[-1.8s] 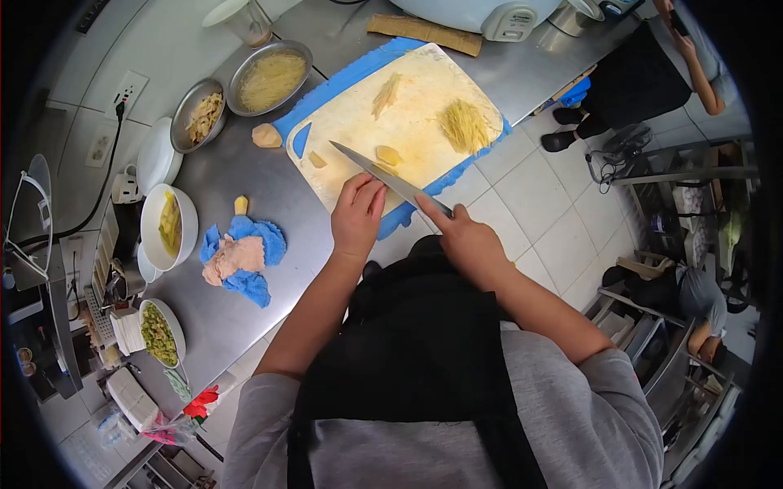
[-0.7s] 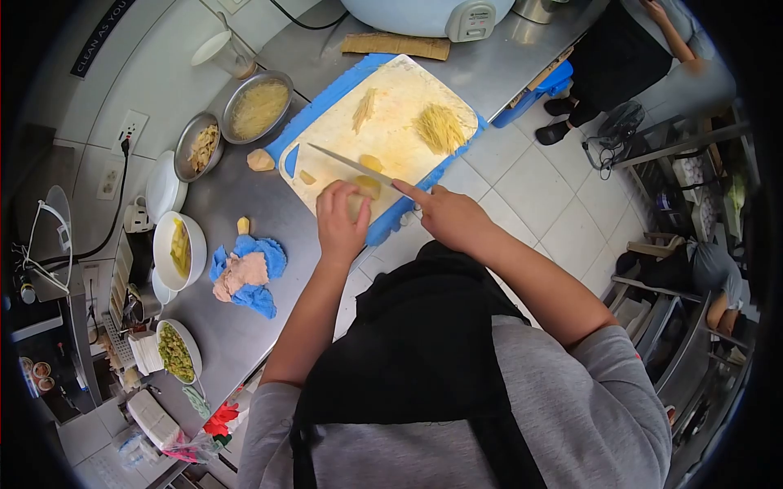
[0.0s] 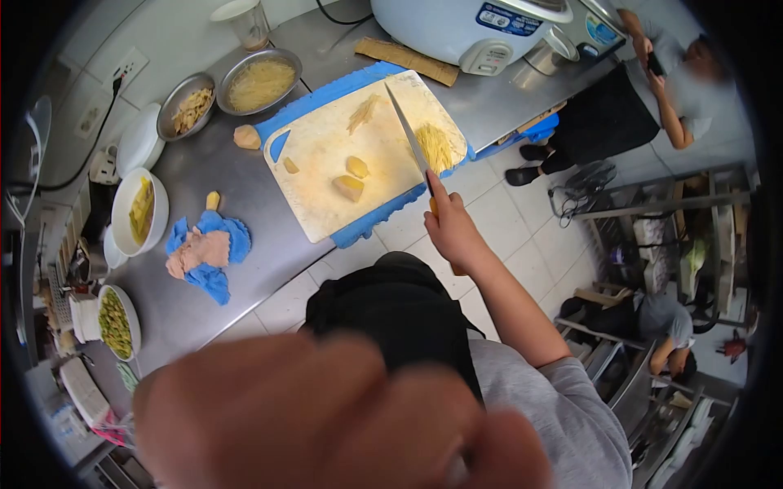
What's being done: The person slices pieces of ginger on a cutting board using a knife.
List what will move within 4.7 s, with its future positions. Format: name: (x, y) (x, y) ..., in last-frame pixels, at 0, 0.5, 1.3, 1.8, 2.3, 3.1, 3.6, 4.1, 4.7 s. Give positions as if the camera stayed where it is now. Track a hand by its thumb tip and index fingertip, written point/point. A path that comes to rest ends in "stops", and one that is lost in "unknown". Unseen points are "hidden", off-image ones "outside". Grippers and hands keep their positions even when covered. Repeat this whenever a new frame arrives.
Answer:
kitchen knife with orange handle: (422, 163) (398, 155) (387, 135) (399, 138) (399, 138) (411, 133) (436, 139) (434, 223) (449, 242)
large peeled ginger chunk: (347, 188) (347, 188) (347, 188) (347, 188) (347, 188) (353, 189) (328, 190) (320, 200) hidden
left hand: (381, 399)/(390, 395) outside outside (178, 446)/(161, 447) (222, 370)/(215, 357) (354, 204)/(355, 181) (333, 197)/(321, 191) (320, 193)/(318, 178) (360, 180)/(364, 160)
right hand: (428, 217)/(432, 171) (394, 188)/(408, 149) (381, 175)/(398, 133) unknown

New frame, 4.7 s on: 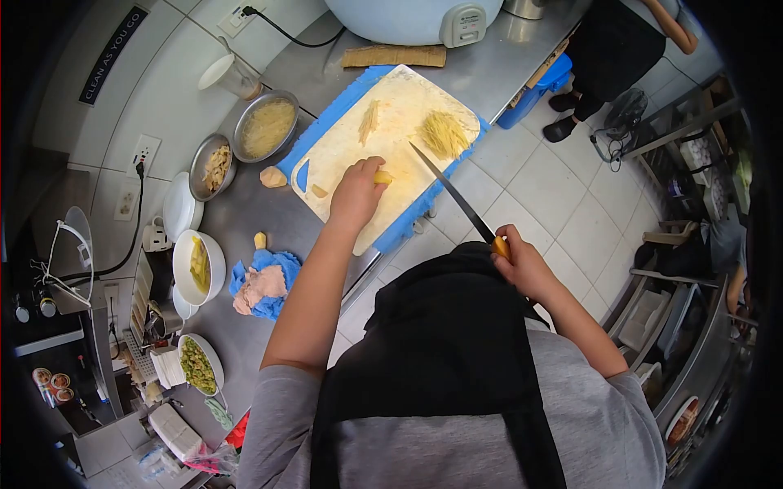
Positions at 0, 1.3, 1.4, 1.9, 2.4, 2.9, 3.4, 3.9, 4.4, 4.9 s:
kitchen knife with orange handle: (477, 224) (410, 211) (420, 219) (429, 227) (423, 225) (407, 208) (424, 223) (398, 205) (418, 220) (411, 215)
left hand: (383, 186)/(381, 166) (380, 217)/(375, 203) stops
right hand: (492, 256)/(499, 238) (454, 249)/(424, 213) (463, 256)/(434, 220) (476, 275)/(449, 234) (481, 274)/(451, 237) (459, 254)/(430, 217) (481, 272)/(450, 234) (445, 248)/(418, 213) (474, 269)/(443, 230) (466, 261)/(435, 225)

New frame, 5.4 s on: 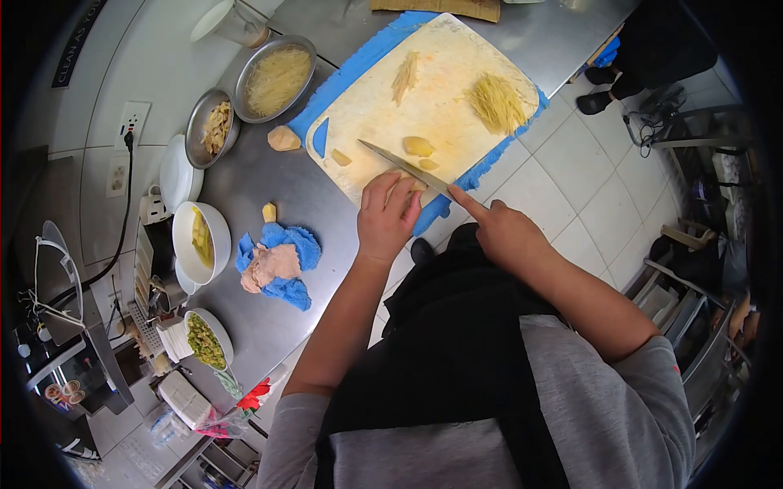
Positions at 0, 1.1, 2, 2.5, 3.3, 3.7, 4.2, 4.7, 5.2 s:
kitchen knife with orange handle: (440, 187) (448, 192) (463, 213) (443, 190) (447, 204) (449, 208) (458, 204) (457, 210) (467, 204)
left hand: (414, 194)/(411, 179) (415, 194)/(411, 181) (414, 195)/(411, 182) (416, 195)/(411, 181) (415, 177)/(414, 172) (436, 166)/(437, 161) (399, 186)/(404, 166) (422, 169)/(416, 162) (386, 168)/(382, 160)
right hand: (485, 233)/(456, 189) (489, 239)/(462, 195) (505, 260)/(479, 214) (483, 233)/(456, 190) (490, 250)/(459, 204) (490, 253)/(461, 209) (501, 254)/(469, 202) (502, 260)/(467, 208) (504, 251)/(477, 205)

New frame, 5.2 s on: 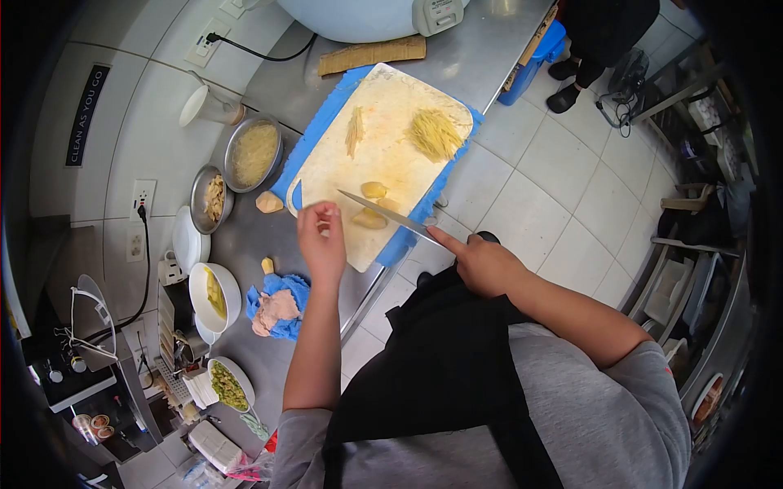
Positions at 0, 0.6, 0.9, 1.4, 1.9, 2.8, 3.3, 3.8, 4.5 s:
kitchen knife with orange handle: (421, 230) (405, 238) (427, 251) (430, 253) (407, 236) (410, 244) (405, 241) (426, 255) (400, 233)
left hand: (346, 214)/(342, 207) (376, 241)/(366, 231) stops
right hand: (464, 265)/(430, 229) (452, 269)/(418, 236) (478, 283)/(443, 248) (484, 286)/(446, 251) (456, 266)/(420, 234) (461, 274)/(424, 240) (455, 270)/(421, 236) (479, 290)/(442, 251) (446, 260)/(412, 229)

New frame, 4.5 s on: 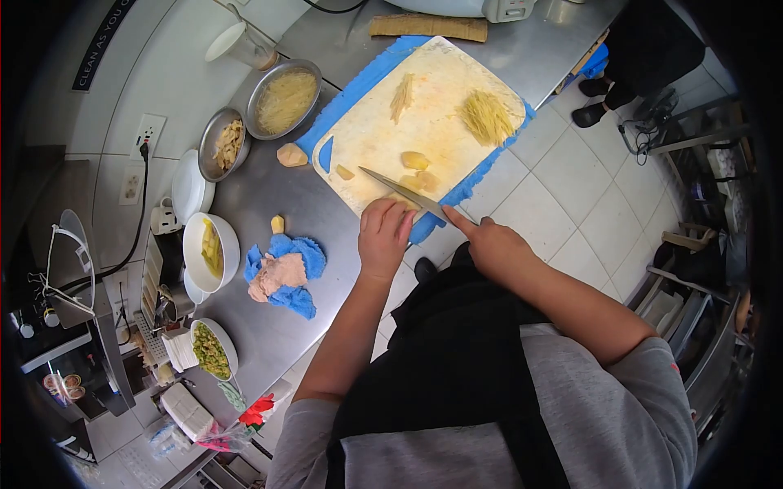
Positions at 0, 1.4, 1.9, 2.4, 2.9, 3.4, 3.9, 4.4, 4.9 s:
kitchen knife with orange handle: (437, 210) (444, 222) (437, 210) (438, 210) (453, 233) (457, 233) (460, 234) (463, 233) (438, 211)
right hand: (480, 246)/(450, 208) (490, 259)/(459, 219) (481, 246)/(449, 209) (478, 245)/(449, 209) (497, 275)/(469, 231) (504, 272)/(475, 231) (508, 272)/(475, 233) (509, 270)/(478, 233) (481, 247)/(451, 209)

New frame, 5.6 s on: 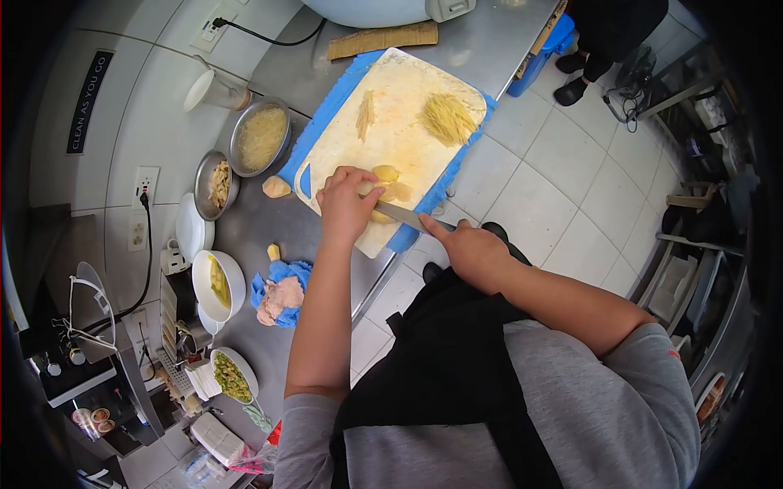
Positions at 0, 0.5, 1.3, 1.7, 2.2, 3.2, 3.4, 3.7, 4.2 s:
kitchen knife with orange handle: (412, 220) (413, 220) (430, 238) (436, 238) (424, 231) (405, 216) (417, 234) (423, 235) (427, 236)
left hand: (377, 189)/(369, 185) (378, 222)/(374, 217) (378, 227)/(375, 220) (379, 225)/(375, 219) (380, 225)/(376, 220) stops
right hand: (458, 249)/(427, 219) (459, 249)/(426, 218) (484, 271)/(446, 235) (488, 270)/(450, 235) (473, 259)/(438, 227) (453, 243)/(418, 213) (468, 262)/(430, 228) (475, 265)/(436, 231) (480, 264)/(441, 232)

